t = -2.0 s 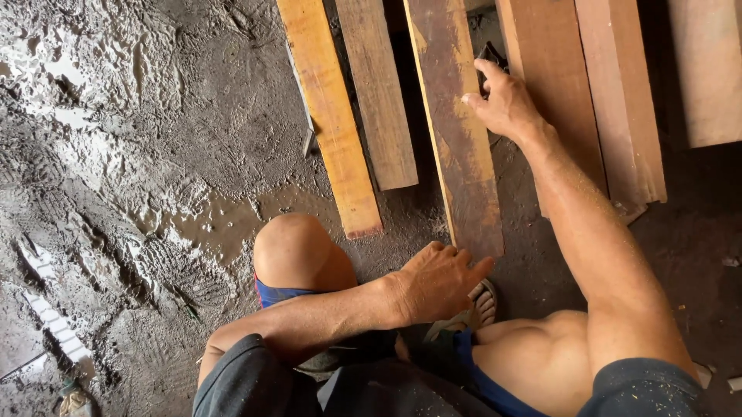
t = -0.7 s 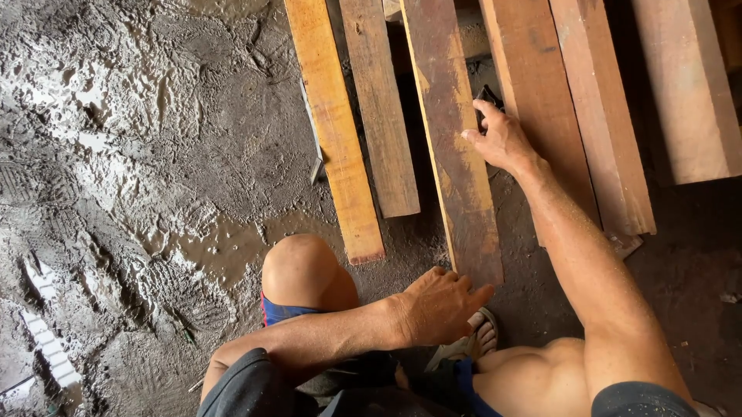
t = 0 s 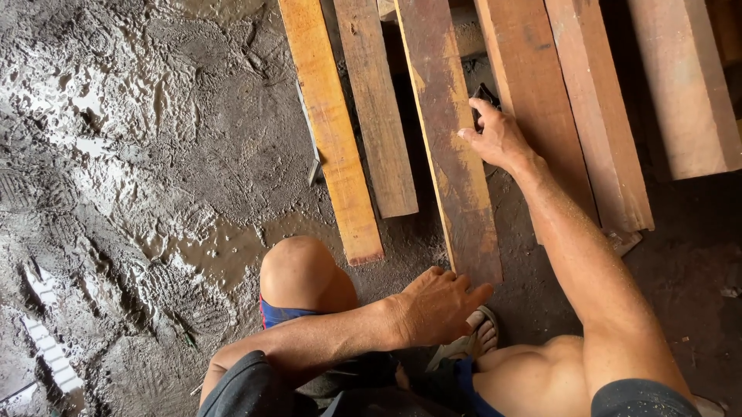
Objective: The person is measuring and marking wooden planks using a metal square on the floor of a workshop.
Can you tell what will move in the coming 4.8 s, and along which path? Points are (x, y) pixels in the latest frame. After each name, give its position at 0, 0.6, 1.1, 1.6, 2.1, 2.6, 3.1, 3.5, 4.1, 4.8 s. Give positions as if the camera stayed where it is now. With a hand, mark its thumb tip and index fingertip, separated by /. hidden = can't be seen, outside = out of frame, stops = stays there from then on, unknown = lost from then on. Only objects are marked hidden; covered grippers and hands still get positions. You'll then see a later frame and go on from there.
metal try square: (311, 137) (311, 137) (311, 137) (311, 137) (311, 137) (311, 137) (311, 137) (318, 154) (368, 153) (377, 156)
left hand: (470, 328)/(485, 292) (469, 333)/(485, 290) (458, 341)/(484, 295) (453, 339)/(484, 294) (461, 338)/(482, 292) (468, 334)/(488, 290) (297, 174)/(294, 157) (328, 181)/(320, 167) (357, 192)/(353, 178) (344, 203)/(346, 188)
right hand: (461, 133)/(473, 101) (460, 133)/(473, 101) (458, 133)/(468, 103) (456, 135)/(468, 103) (457, 133)/(468, 101) (459, 133)/(472, 101) (461, 132)/(465, 119) (472, 147)/(484, 152) (475, 207)/(483, 196) (519, 297)/(516, 283)

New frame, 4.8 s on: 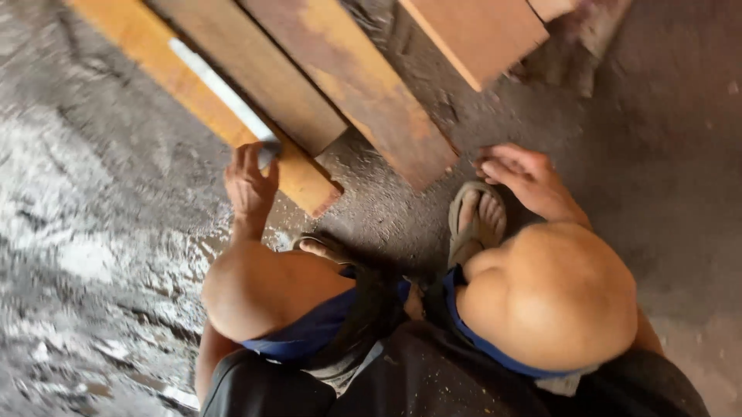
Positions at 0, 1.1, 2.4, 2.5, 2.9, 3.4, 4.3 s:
metal try square: (234, 104) (277, 100) (274, 109) (275, 110) (275, 111) (278, 109) (234, 109)
left hand: (271, 162)/(259, 148) (255, 133)/(248, 135) (259, 139)/(249, 143) (260, 139)/(251, 143) (260, 138)/(251, 143) (264, 138)/(256, 140) (229, 155)/(237, 160)
right hand: (484, 165)/(477, 149) (349, 48)/outside (354, 45)/(359, 32) (354, 45)/(359, 32) (354, 45)/(360, 33) (354, 47)/(362, 35) (365, 54)/(373, 36)

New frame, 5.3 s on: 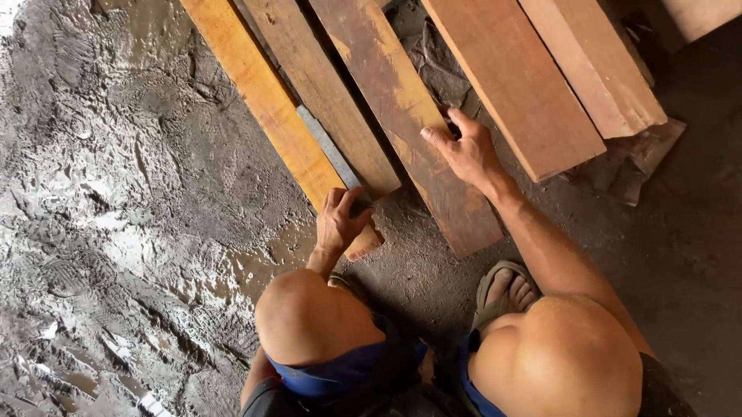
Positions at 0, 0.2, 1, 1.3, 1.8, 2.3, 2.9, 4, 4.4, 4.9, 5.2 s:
pinkish-brown grained plank: (592, 65) (592, 65) (592, 65) (592, 65) (592, 65) (559, 23) (559, 5) (524, 49) (525, 39) (568, 62) (576, 52)
right hand: (431, 131)/(441, 122) (430, 130)/(440, 121) (432, 131)/(440, 116) (431, 131)/(440, 117) (467, 168)/(474, 139) (579, 94)/(625, 58) (592, 86)/(632, 54) (597, 122)/(592, 103) (584, 100)/(579, 99) (618, 130)/(616, 125) (610, 133)/(621, 124)

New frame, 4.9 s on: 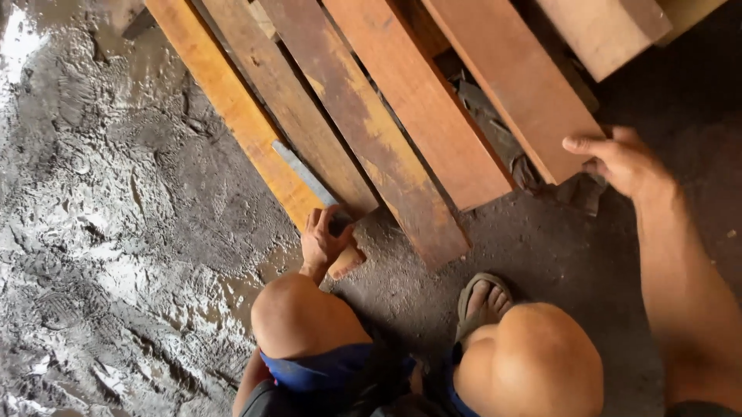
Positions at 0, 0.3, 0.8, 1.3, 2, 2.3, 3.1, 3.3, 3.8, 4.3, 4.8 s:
pinkish-brown grained plank: (516, 83) (519, 75) (460, 95) (467, 108) (511, 92) (491, 88) (482, 86) (476, 90) (466, 97) (527, 91) (538, 90)
right hand: (564, 141)/(565, 136) (555, 144)/(565, 136) (511, 169)/(528, 151) (514, 158)/(527, 158) (573, 159)/(569, 142) (543, 183)/(584, 163) (532, 192)/(567, 163) (520, 205)/(546, 177) (503, 207)/(524, 175) (589, 163)/(589, 138) (590, 163)/(620, 137)

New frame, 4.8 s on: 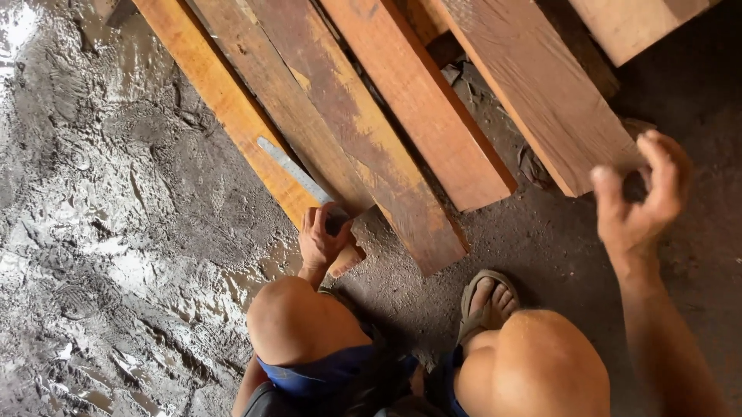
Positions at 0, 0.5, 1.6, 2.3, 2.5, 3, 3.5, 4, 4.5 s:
pinkish-brown grained plank: (543, 93) (545, 97) (497, 41) stops
pale wide plank: (632, 25) (632, 25) (632, 25) outside outside (540, 8) (550, 18) (567, 52) (423, 44)
right hand: (603, 168)/(639, 140) (583, 186)/(651, 144) (676, 51)/outside outside (614, 25)/(613, 7) (613, 32)/(598, 25) (646, 35)/(609, 25) (649, 64)/(627, 40) (607, 180)/(576, 159)

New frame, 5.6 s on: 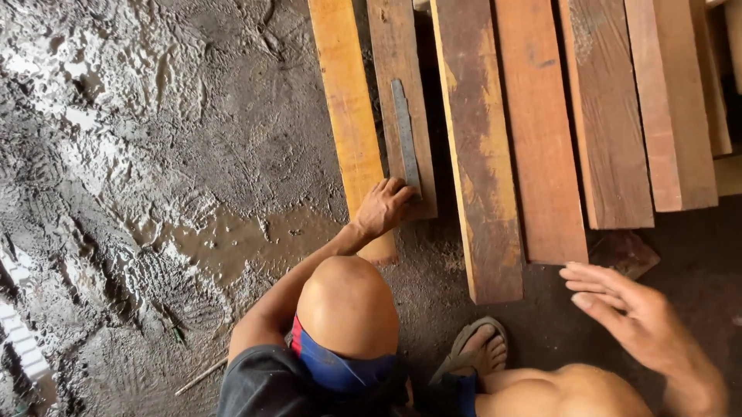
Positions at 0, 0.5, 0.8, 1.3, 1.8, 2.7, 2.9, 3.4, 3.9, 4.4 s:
metal try square: (406, 141) (363, 145) (363, 146) (365, 150) (365, 150) (356, 141) (349, 145) (294, 211) (282, 184) (283, 155)
narrow gray-brown plank: (401, 107) (401, 107) (401, 107) (401, 107) (401, 107) (401, 107) (401, 107) (388, 120) (384, 105) (332, 108)
left hand: (409, 201)/(415, 189) (372, 209)/(378, 192) (383, 207)/(387, 197) (402, 219)/(404, 214) (407, 228)/(410, 222) (381, 211)/(379, 188) (373, 207)/(374, 194) (311, 213)/(307, 194) (325, 228)/(308, 207) (339, 179)/(321, 159)
right hand: (578, 302)/(567, 268) (546, 303)/(532, 252) (558, 314)/(545, 262) (558, 325)/(542, 275) (554, 325)/(539, 276) (382, 140)/(407, 121) (399, 155)/(436, 147) (382, 168)/(422, 175) (374, 166)/(406, 175) (349, 191)/(375, 182)

